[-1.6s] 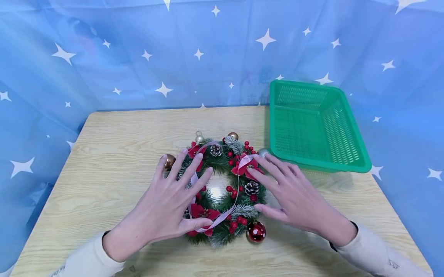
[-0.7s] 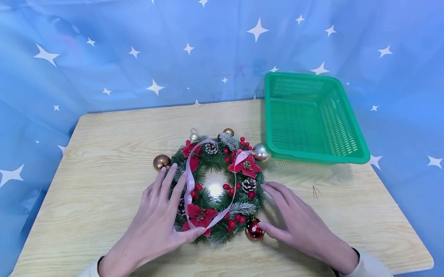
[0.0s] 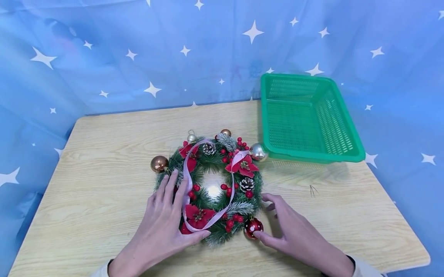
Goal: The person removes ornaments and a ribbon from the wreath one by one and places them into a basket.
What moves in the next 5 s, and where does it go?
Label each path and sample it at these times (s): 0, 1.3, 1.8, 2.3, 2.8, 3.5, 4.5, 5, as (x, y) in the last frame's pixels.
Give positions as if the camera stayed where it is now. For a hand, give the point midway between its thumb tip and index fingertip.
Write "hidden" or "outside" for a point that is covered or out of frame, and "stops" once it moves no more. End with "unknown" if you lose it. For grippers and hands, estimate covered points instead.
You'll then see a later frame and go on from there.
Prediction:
red ball ornament with white dots: (254, 229) (258, 223) (262, 217) (263, 211) (266, 199) (279, 163) (289, 131) (288, 132)
right hand: (263, 213) (261, 225) (264, 219) (265, 213) (269, 202) (282, 166) (293, 131) (290, 133)

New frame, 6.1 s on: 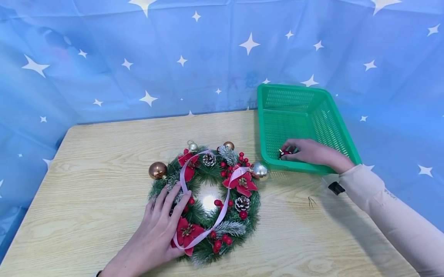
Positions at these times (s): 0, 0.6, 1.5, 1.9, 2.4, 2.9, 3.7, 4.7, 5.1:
large silver ball ornament: (259, 170) (259, 170) (259, 170) (259, 170) (259, 170) (260, 181) hidden hidden hidden
small gold ball ornament: (229, 146) (229, 146) (229, 146) (229, 146) (229, 146) (232, 151) (235, 152) (239, 155) (242, 160)
left hand: (195, 222) (195, 222) (192, 218) (191, 217) (190, 218) (194, 223) (186, 219) (185, 218) (191, 220)
right hand: (287, 155) (291, 149) (269, 178) (246, 212) (237, 219) (235, 222) (243, 209) (238, 203) (234, 209)

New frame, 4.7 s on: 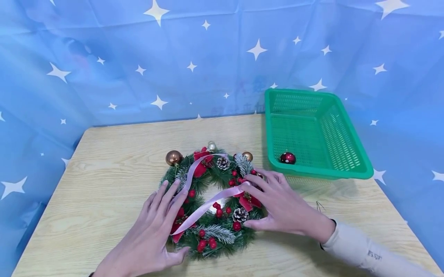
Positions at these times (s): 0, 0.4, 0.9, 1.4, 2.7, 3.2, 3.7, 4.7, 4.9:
large silver ball ornament: hidden hidden hidden (268, 203) (272, 197) (275, 187) (282, 171) (308, 143) (308, 143)
small gold ball ornament: (247, 157) (250, 162) (252, 164) stops
right hand: (246, 204) (242, 210) (242, 210) (257, 205) (275, 200) (279, 188) (288, 172) (313, 144) (314, 143)

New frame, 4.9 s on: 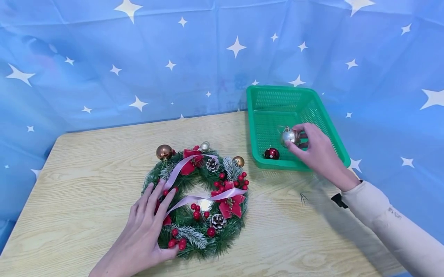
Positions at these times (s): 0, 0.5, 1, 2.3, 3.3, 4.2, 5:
large silver ball ornament: (290, 138) (292, 142) (292, 149) (287, 146) hidden (284, 147) (284, 147)
left hand: (183, 218) (184, 218) (182, 218) (181, 217) (179, 215) (177, 214) (176, 212)
right hand: (296, 138) (296, 142) (294, 149) (293, 142) (270, 147) (243, 188) (231, 200)

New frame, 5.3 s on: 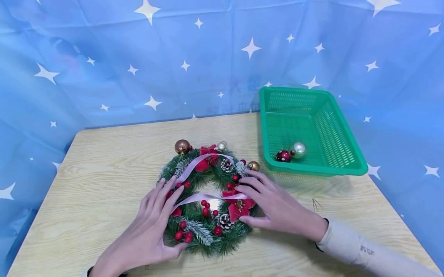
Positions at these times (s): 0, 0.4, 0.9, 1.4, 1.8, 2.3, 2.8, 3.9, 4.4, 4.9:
small gold ball ornament: (253, 167) (255, 171) (256, 173) hidden hidden hidden hidden (263, 191) stops
left hand: (190, 215) (192, 211) (194, 210) (193, 207) (193, 206) (194, 202) (199, 207) (196, 205) (195, 202) unknown
right hand: (242, 203) (240, 207) (239, 207) (240, 193) (239, 196) (234, 201) (234, 203) (257, 187) (266, 191) (268, 195)

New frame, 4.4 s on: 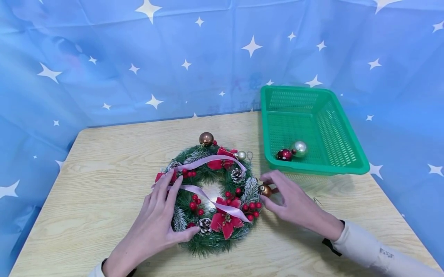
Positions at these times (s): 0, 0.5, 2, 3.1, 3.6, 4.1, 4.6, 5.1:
small gold ball ornament: (265, 190) (267, 190) (284, 154) (304, 149) (304, 154) (302, 156) (302, 157) (296, 155)
right hand: (267, 190) (269, 193) (290, 155) (308, 148) (307, 154) (306, 156) (305, 158) (306, 146)

